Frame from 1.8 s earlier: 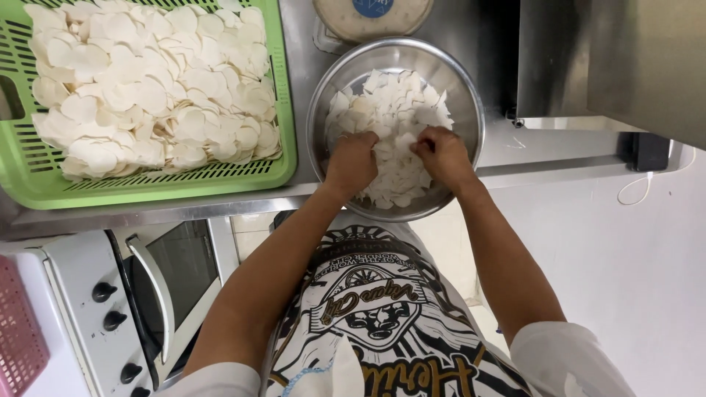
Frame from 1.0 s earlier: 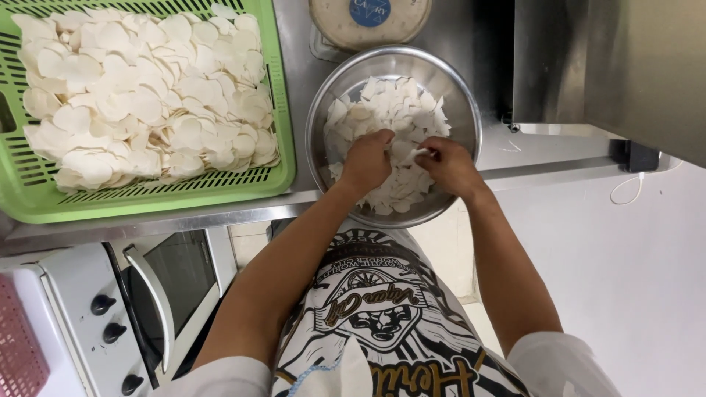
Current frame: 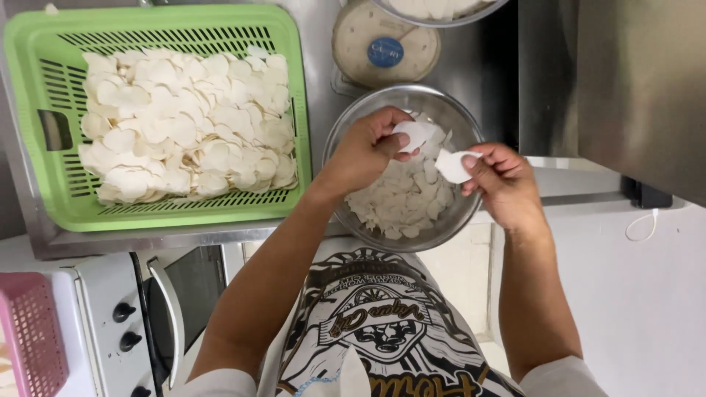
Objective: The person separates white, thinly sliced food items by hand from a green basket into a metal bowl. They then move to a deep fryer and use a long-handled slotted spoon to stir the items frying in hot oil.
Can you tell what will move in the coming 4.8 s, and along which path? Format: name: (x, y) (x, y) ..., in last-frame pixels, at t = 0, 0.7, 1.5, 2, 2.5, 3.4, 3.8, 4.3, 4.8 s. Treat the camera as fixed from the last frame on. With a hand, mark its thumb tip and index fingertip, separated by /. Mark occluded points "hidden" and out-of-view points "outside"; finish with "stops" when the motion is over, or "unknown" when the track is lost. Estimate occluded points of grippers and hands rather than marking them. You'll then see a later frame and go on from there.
thin white food slice: (455, 165) (411, 107) hidden hidden hidden hidden hidden hidden hidden
thin white food slice: (415, 135) (384, 103) hidden hidden hidden hidden hidden hidden hidden
thin white food slice: hidden hidden hidden hidden (384, 181) (402, 180) (388, 177) (367, 160) (350, 162)
left hand: (408, 135)/(416, 125) (405, 120)/(386, 99) (369, 181)/(369, 166) (389, 204)/(390, 197) (382, 186)/(379, 145) (397, 185)/(397, 179) (384, 175)/(387, 164) (363, 157)/(365, 142) (346, 161)/(347, 147)
right hand: (467, 160)/(467, 155) (413, 117)/(424, 74) (437, 194)/(430, 183) (411, 208)/(413, 201) (428, 173)/(435, 150) (404, 186)/(409, 169) (429, 171)/(437, 150) (422, 179)/(440, 160) (445, 168)/(443, 166)

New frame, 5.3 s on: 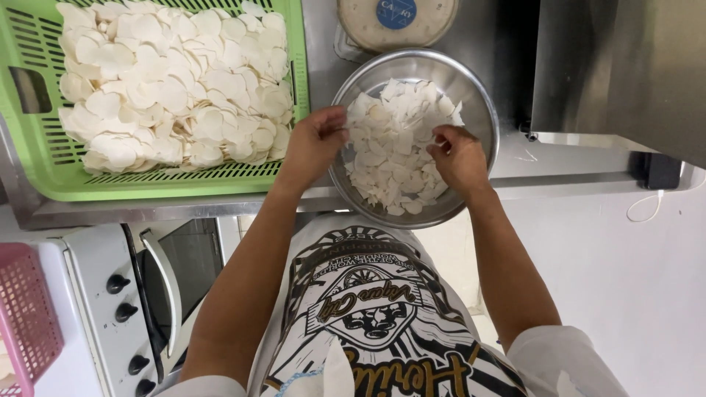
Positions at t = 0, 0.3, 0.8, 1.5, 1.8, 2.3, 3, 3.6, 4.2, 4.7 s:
thin white food slice: (343, 131) (333, 141) (292, 202) hidden hidden hidden hidden hidden hidden hidden
left hand: (348, 135)/(344, 107) (340, 152)/(337, 132) (298, 206)/(293, 193) (220, 292)/(227, 295) (195, 312)/(197, 301) (173, 295)/(175, 285) (151, 269)/(154, 262) (166, 295)/(169, 287) (265, 372)/(275, 377) (370, 377)/(374, 368)
right hand: (432, 146)/(435, 131) (387, 191)/(384, 161) (437, 156)/(435, 138) (460, 158)/(463, 154) (396, 188)/(410, 171) (260, 154)/(255, 135) (198, 153)/(182, 143) (213, 106)/(224, 104) (243, 187)/(242, 181) (295, 318)/(286, 313)

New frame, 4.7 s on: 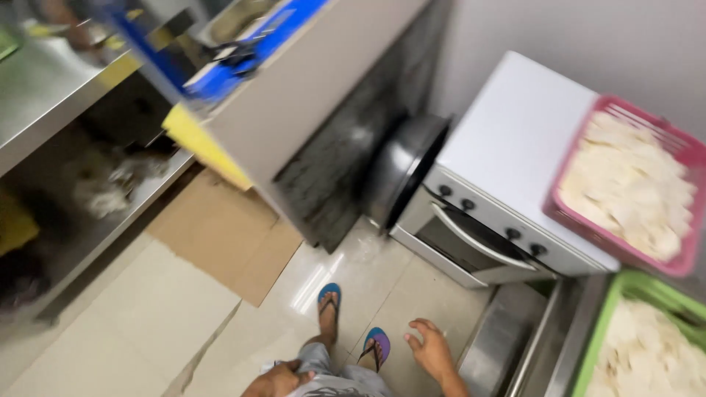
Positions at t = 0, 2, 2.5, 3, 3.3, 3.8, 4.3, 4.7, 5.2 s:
long wooden-handled slotted spoon: hidden outside outside outside outside outside outside outside (152, 16)
left hand: (315, 372)/(301, 362) (67, 204)/(69, 204) (68, 146)/(76, 157) (71, 109)/(84, 118) (73, 76)/(85, 86) (81, 21)/(93, 31) (64, 19)/(81, 8) (144, 83)/(163, 84) (173, 103)/(195, 89)
right hand: (405, 333)/(409, 323) (213, 61)/(206, 69) (214, 68)/(202, 73) (212, 71)/(204, 80) (187, 81)/(209, 97) (52, 32)/(77, 12) (57, 36)/(68, 24) (102, 79)/(137, 79) (141, 102)/(179, 100)

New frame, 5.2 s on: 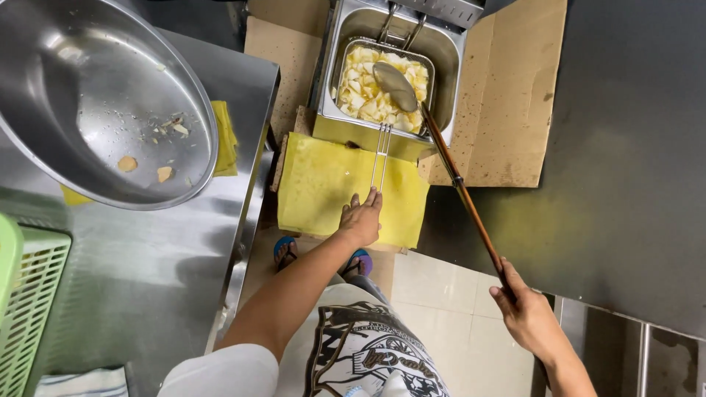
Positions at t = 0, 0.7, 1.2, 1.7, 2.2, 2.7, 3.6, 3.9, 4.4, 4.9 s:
long wooden-handled slotted spoon: (457, 181) (454, 169) (478, 179) (457, 182) (464, 181) (466, 181) (472, 175) (464, 169) (458, 176) (477, 178)
left hand: (375, 225)/(378, 194) (355, 232)/(378, 198) stops
right hand: (494, 290)/(503, 259) (505, 281)/(513, 245) (542, 305)/(546, 263) (518, 295)/(519, 257) (518, 302)/(520, 261) (515, 303)/(519, 265) (510, 301)/(518, 264) (488, 282)/(499, 249) (485, 288)/(495, 255) (512, 304)/(522, 266)

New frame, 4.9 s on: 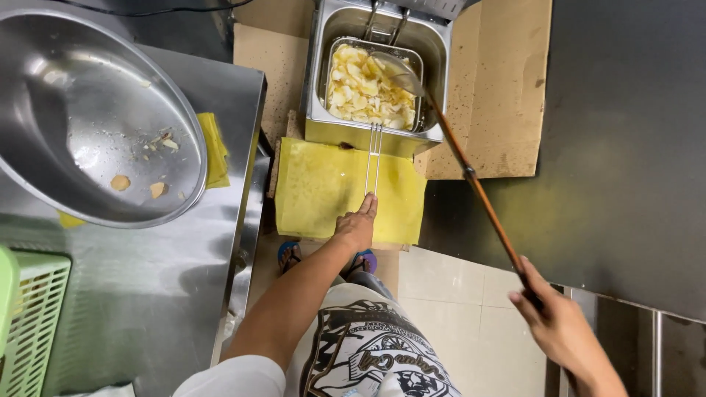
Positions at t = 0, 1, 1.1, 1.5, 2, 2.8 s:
long wooden-handled slotted spoon: (469, 173) (472, 181) (477, 186) (486, 194) (466, 175) (476, 180)
right hand: (513, 297)/(521, 258) (526, 306)/(530, 263) (534, 318)/(539, 273) (553, 331)/(558, 284) (531, 285)/(520, 245) (541, 301)/(545, 263)

